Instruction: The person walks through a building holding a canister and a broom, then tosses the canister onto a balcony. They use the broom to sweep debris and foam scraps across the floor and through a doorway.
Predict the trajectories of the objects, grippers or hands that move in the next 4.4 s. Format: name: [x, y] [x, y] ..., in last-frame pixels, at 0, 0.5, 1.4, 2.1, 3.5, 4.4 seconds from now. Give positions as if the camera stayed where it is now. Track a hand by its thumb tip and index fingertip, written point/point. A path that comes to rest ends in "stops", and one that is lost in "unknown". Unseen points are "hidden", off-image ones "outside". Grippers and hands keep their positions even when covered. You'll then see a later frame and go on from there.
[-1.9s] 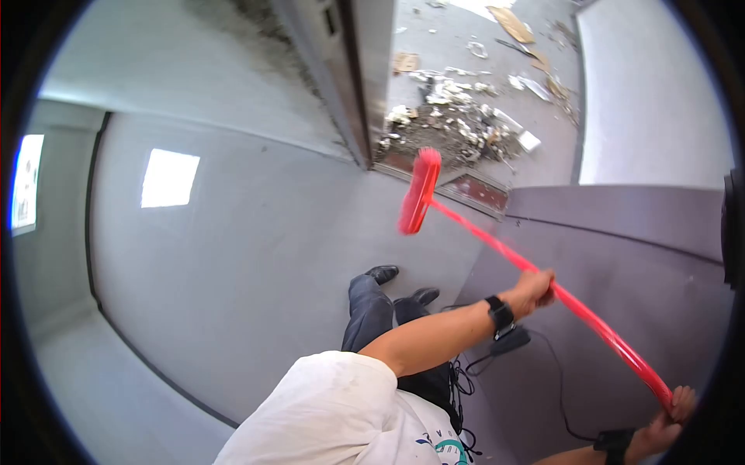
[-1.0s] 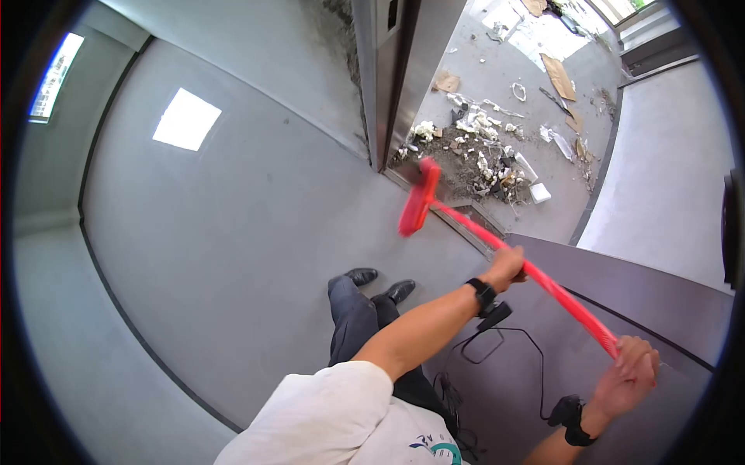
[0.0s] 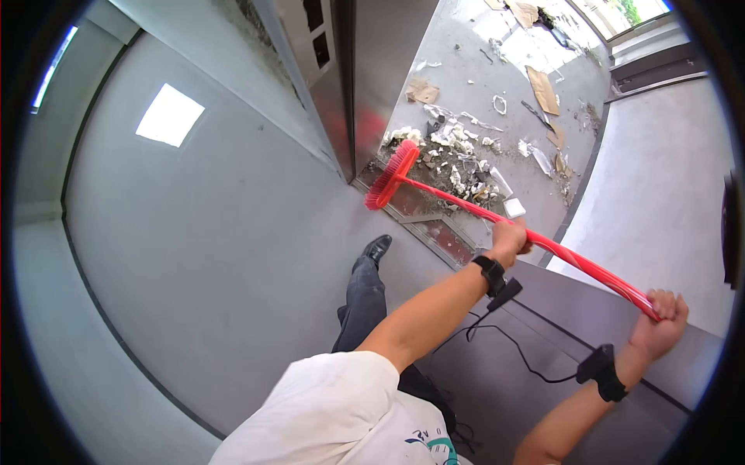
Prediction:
red broom: [480, 212] [475, 180] [528, 170] [535, 176] [523, 318] [587, 229]
pile of dirt and foam scraps: [448, 166] [448, 166] [448, 166] [470, 129] [507, 200] [559, 171]
left hand: [521, 218]/[525, 231] [502, 201]/[505, 211] [559, 195]/[561, 206] [553, 201]/[554, 211] [498, 322]/[495, 325] [551, 219]/[550, 218]
right hand: [681, 293]/[671, 318] [660, 230]/[654, 252] [721, 227]/[717, 255] [709, 279]/[699, 300] outside [638, 300]/[635, 307]

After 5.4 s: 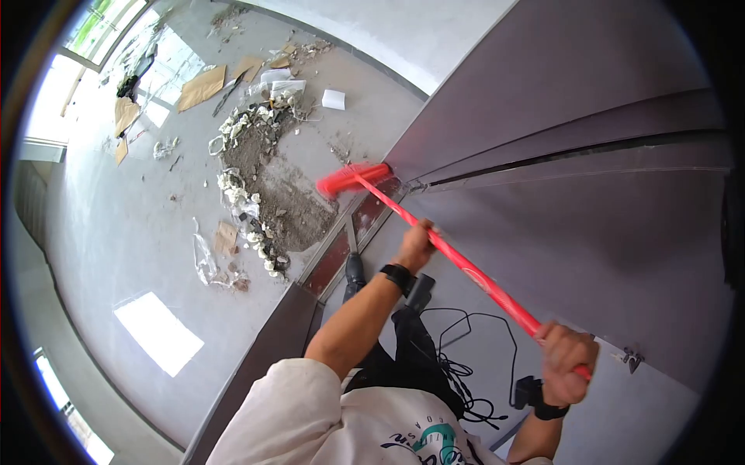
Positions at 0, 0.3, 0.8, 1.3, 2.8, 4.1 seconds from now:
red broom: [411, 220] [429, 228] [436, 253] [453, 292] [439, 274] [290, 252]
left hand: [433, 224]/[436, 229] [454, 244]/[458, 250] [439, 270]/[438, 271] [446, 304]/[445, 304] [435, 279]/[434, 280] [344, 226]/[351, 226]
right hand: [571, 374]/[567, 374] [599, 383]/[590, 391] [541, 386]/[532, 391] [526, 404]/[523, 404] [503, 401]/[503, 398] [660, 232]/[632, 238]

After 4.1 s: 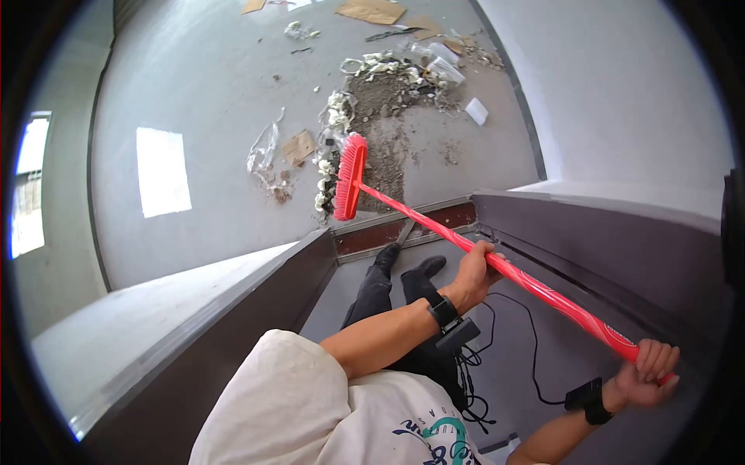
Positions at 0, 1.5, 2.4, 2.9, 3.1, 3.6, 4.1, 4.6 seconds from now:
red broom: [454, 238] [383, 154] [340, 185] [327, 209] [324, 209] [331, 215] [323, 230] [301, 213]
pile of dirt and foam scraps: [375, 122] [364, 119] [352, 122] stops
left hand: [492, 246]/[496, 251] [434, 114]/[454, 116] [385, 127]/[404, 124] [358, 176]/[363, 180] [367, 163]/[377, 167] [367, 185]/[372, 191] [405, 185]/[419, 192] [347, 184]/[366, 194]

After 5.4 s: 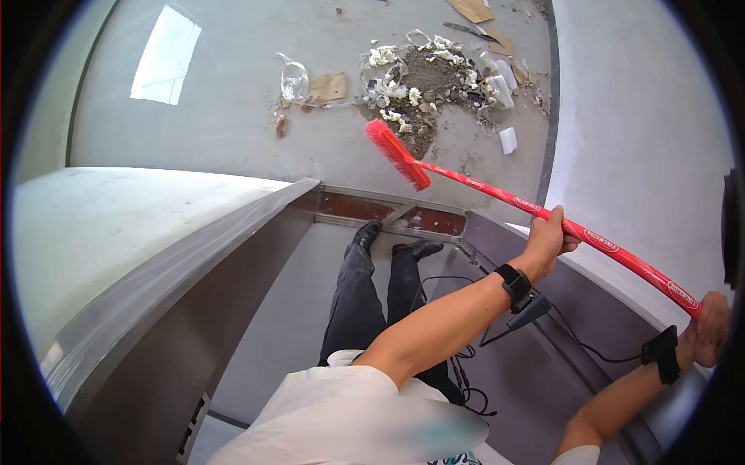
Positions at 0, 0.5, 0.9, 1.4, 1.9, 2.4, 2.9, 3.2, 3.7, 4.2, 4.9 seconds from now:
red broom: [524, 206] [527, 218] [567, 231] [574, 241] [492, 313] [512, 371] [505, 339] [519, 364] [486, 315] [464, 327] [472, 322]
pile of dirt and foam scraps: [421, 87] [421, 87] [448, 95] [421, 90] stops
left hand: [561, 207]/[572, 224] [549, 221]/[559, 228] [590, 242]/[599, 253] [593, 254]/[599, 266] [506, 301]/[509, 316] [526, 342]/[524, 352] [491, 309]/[488, 312] [508, 363]/[506, 366] [457, 307]/[452, 311] [434, 325]/[430, 328] [451, 329]/[446, 332]

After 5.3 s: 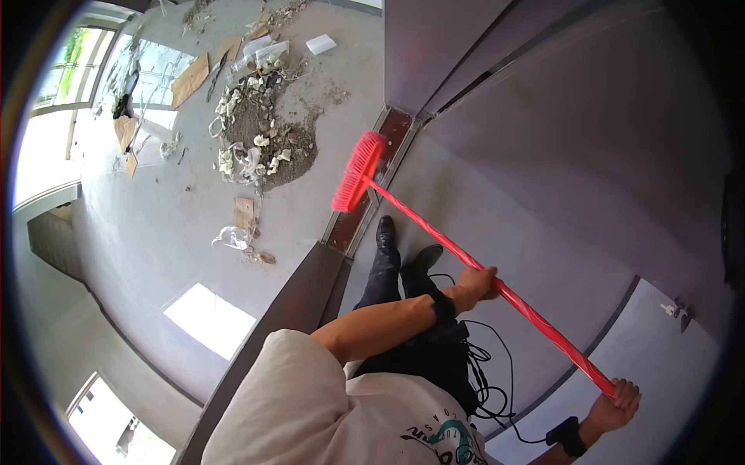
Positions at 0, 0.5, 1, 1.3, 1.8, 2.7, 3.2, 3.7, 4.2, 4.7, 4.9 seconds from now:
red broom: [454, 249] [375, 224] [400, 226] [369, 265] [370, 231] [262, 303] [243, 275] [180, 274] [200, 316] [153, 265] [168, 289]
small brown cardboard scrap: [244, 213] [244, 213] [244, 213] [244, 213] [244, 213] [244, 213] [244, 213] [244, 213] [244, 213] [150, 288] [234, 188]
crumpled clear plastic wrap: [233, 237] [233, 237] [233, 237] [233, 237] [233, 237] [233, 237] [233, 237] [233, 237] [233, 237] [150, 303] [230, 219]
left hand: [493, 268]/[492, 277] [407, 230]/[412, 233] [437, 219]/[443, 223] [416, 230]/[425, 234] [426, 171]/[437, 179] [309, 228]/[323, 230] [301, 190]/[304, 191] [206, 214]/[211, 212] [228, 286]/[229, 283] [149, 221]/[150, 218] [190, 247]/[192, 242]
right hand: [637, 393]/[625, 406] [582, 359]/[571, 371] [656, 354]/[651, 362] [722, 293]/[703, 309] unknown

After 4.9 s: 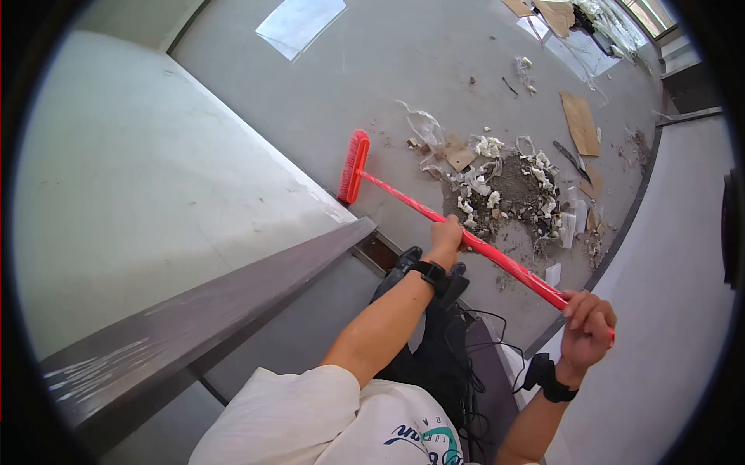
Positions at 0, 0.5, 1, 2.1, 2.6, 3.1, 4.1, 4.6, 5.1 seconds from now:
red broom: [431, 215] [517, 205] [284, 94] [226, 12] outside outside [249, 81] [450, 38] [514, 62]
small brown cardboard scrap: [458, 153] [458, 153] [458, 153] [458, 153] [458, 153] [458, 153] [458, 153] [523, 37] [648, 60]
crumpled clear plastic wrap: [426, 130] [426, 130] [426, 130] [426, 130] [426, 130] [426, 130] [426, 130] [520, 22] [641, 65]
left hand: [456, 218]/[461, 225] [558, 211]/[561, 222] [319, 107]/[325, 110] [255, 23]/[258, 25] outside outside [289, 144]/[286, 140] [454, 90]/[453, 86] [441, 116]/[433, 109]
right hand: [597, 315]/[590, 330] [708, 294]/[698, 315] [342, 78]/[346, 87] outside unknown

